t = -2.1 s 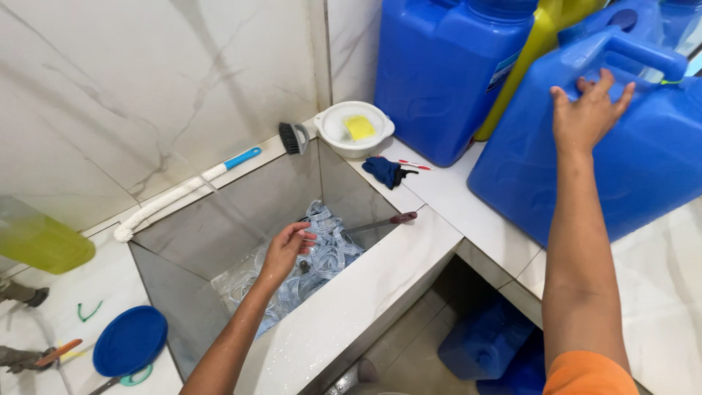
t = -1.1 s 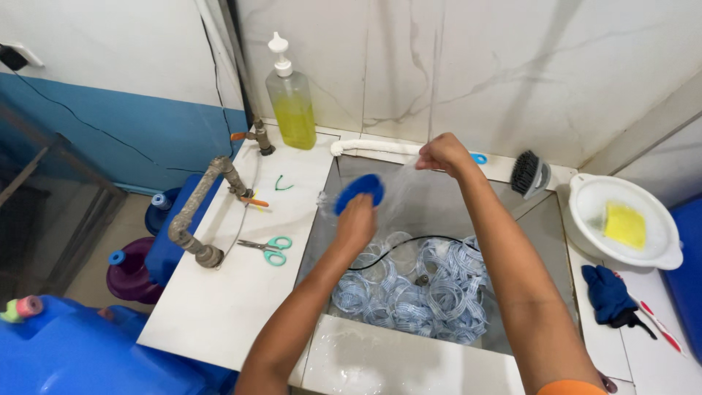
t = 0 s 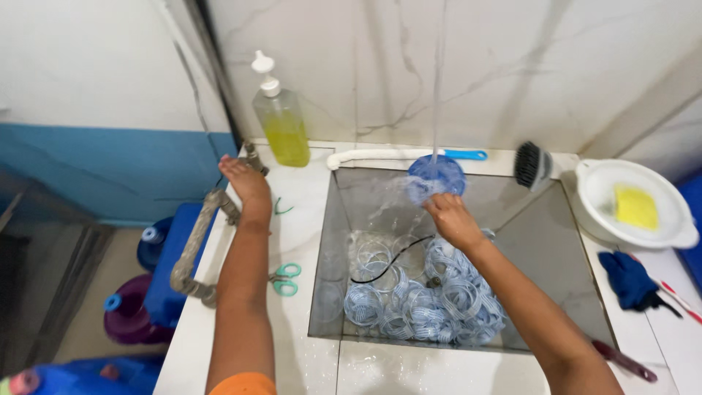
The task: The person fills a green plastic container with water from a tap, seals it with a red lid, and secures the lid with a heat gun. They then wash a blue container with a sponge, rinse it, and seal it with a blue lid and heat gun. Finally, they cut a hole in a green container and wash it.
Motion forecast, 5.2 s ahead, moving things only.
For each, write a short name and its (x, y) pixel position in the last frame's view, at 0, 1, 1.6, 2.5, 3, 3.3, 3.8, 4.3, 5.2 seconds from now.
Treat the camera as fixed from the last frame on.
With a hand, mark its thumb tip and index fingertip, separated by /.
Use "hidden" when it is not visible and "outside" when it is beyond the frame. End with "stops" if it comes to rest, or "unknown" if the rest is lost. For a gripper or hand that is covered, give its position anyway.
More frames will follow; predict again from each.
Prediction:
round blue lid: (435, 179) (577, 345) outside hidden hidden hidden hidden hidden hidden
left hand: (252, 164)/(229, 151) (553, 325)/(551, 303) outside outside unknown
right hand: (438, 215)/(425, 203) outside unknown

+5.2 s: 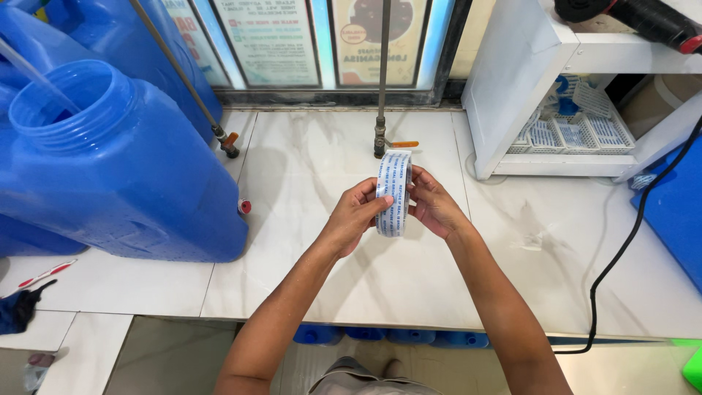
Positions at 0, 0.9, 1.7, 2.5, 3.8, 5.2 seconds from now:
round blue lid: (394, 194) (403, 143) (369, 144) (326, 160) (336, 150) (358, 169)
large printed shrink seal band: (393, 194) (406, 143) (374, 143) (330, 158) (333, 156) (345, 155)
red and black heat gun: (627, 18) (601, 2) (570, 128) (443, 238) (450, 246) (498, 200)
left hand: (391, 196)/(397, 188) (387, 156)/(395, 155) (359, 141)/(365, 138) (328, 147)/(332, 142) (310, 140)/(316, 140) (324, 162)/(332, 152)
right hand: (408, 187)/(400, 163) (589, 41)/(624, 8) (538, 179)/(536, 164) (423, 273)/(424, 261) (432, 276)/(430, 266) (484, 235)/(466, 213)

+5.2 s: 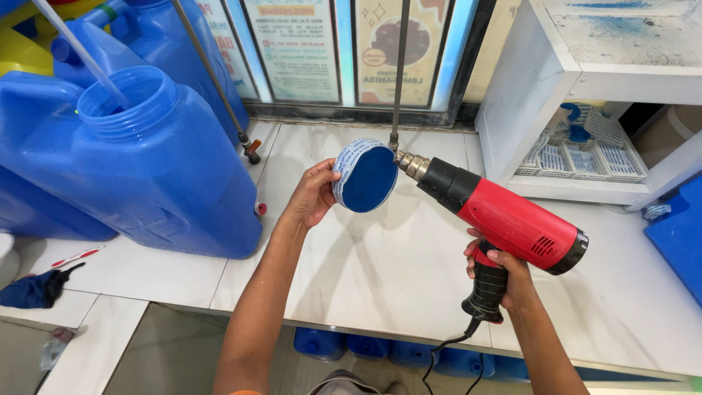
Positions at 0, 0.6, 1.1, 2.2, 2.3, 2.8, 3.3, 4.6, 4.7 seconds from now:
round blue lid: (367, 178) (365, 168) (359, 165) (353, 167) (350, 171) (308, 209) stops
large printed shrink seal band: (356, 165) (365, 168) (363, 160) (352, 166) (349, 170) (308, 209) (308, 216) stops
red and black heat gun: (502, 219) (486, 236) (481, 271) (476, 229) (461, 222) (545, 218) outside outside (665, 236)
small printed shrink seal: hidden hidden hidden hidden hidden hidden hidden (535, 175) (486, 175)
left hand: (339, 174)/(347, 165) (342, 162)/(359, 157) (350, 159)/(361, 153) (366, 204)/(375, 190) (363, 209)/(372, 195) (326, 231)/(329, 228) (564, 172)/(562, 175) (526, 165)/(531, 173) (486, 165)/(485, 170)
right hand: (489, 254)/(472, 232) (470, 274)/(461, 266) (465, 298)/(467, 288) (449, 261)/(448, 251) (438, 257)/(437, 247) (517, 250)/(512, 238) outside (673, 292)/(638, 266) (634, 272)/(599, 250)

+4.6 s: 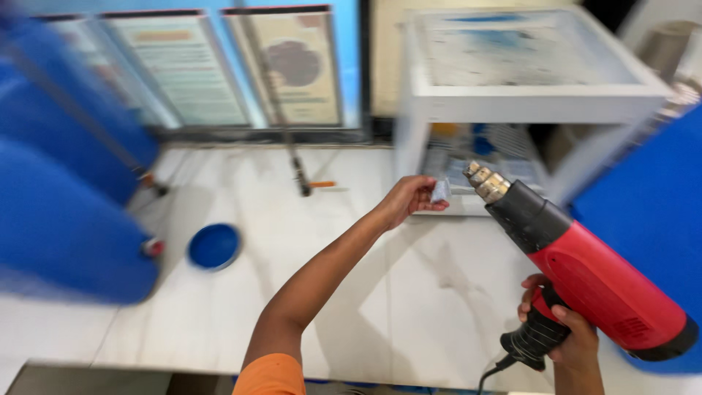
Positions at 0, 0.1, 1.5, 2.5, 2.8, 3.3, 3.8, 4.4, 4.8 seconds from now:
red and black heat gun: (592, 274) (549, 252) outside outside outside outside outside outside (292, 183)
small printed shrink seal: (440, 192) (385, 197) outside outside outside outside outside outside outside
left hand: (430, 183)/(437, 190) (385, 187)/(385, 191) outside outside outside outside outside outside (134, 279)/(137, 269)
right hand: (558, 309)/(534, 282) (522, 292)/(497, 268) outside outside outside outside outside outside (295, 229)/(296, 209)

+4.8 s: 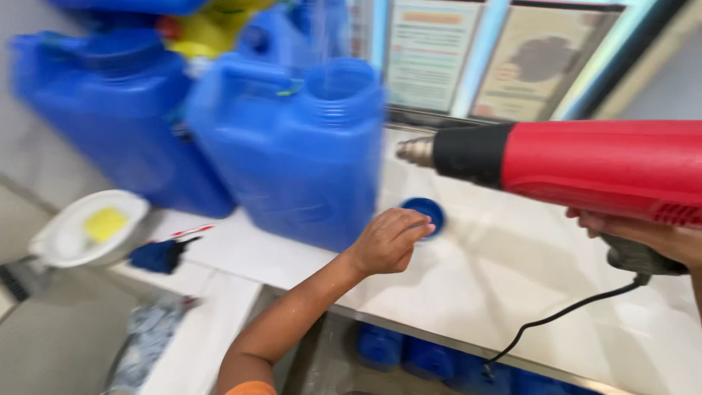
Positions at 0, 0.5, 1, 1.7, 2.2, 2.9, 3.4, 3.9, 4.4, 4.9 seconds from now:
red and black heat gun: (587, 170) outside hidden hidden hidden hidden hidden hidden hidden hidden
left hand: (403, 231)/(427, 222) (572, 205)/(593, 195) (458, 214)/(473, 202) outside outside outside outside outside unknown
right hand: (582, 216)/(575, 197) outside unknown

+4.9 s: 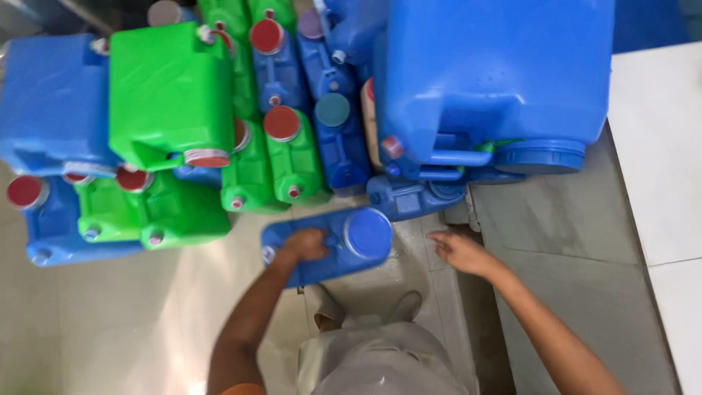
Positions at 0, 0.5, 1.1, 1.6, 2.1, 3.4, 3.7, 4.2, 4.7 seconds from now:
blue jerrycan with sealed blue lid: (326, 246) (428, 249) (427, 247) (427, 247) (427, 247) hidden hidden hidden hidden
green jerrycan with red lid: (293, 157) (293, 157) (288, 155) (281, 189) (228, 103) outside outside outside outside
left hand: (327, 251)/(326, 238) (430, 266)/(429, 252) (304, 171)/(284, 158) (294, 191)/(292, 193) (231, 129)/(223, 116) outside outside outside outside
right hand: (435, 249)/(426, 236) (476, 274)/(470, 263) (375, 221)/(371, 210) (362, 213)/(357, 201) (620, 242)/(604, 210) outside outside outside outside

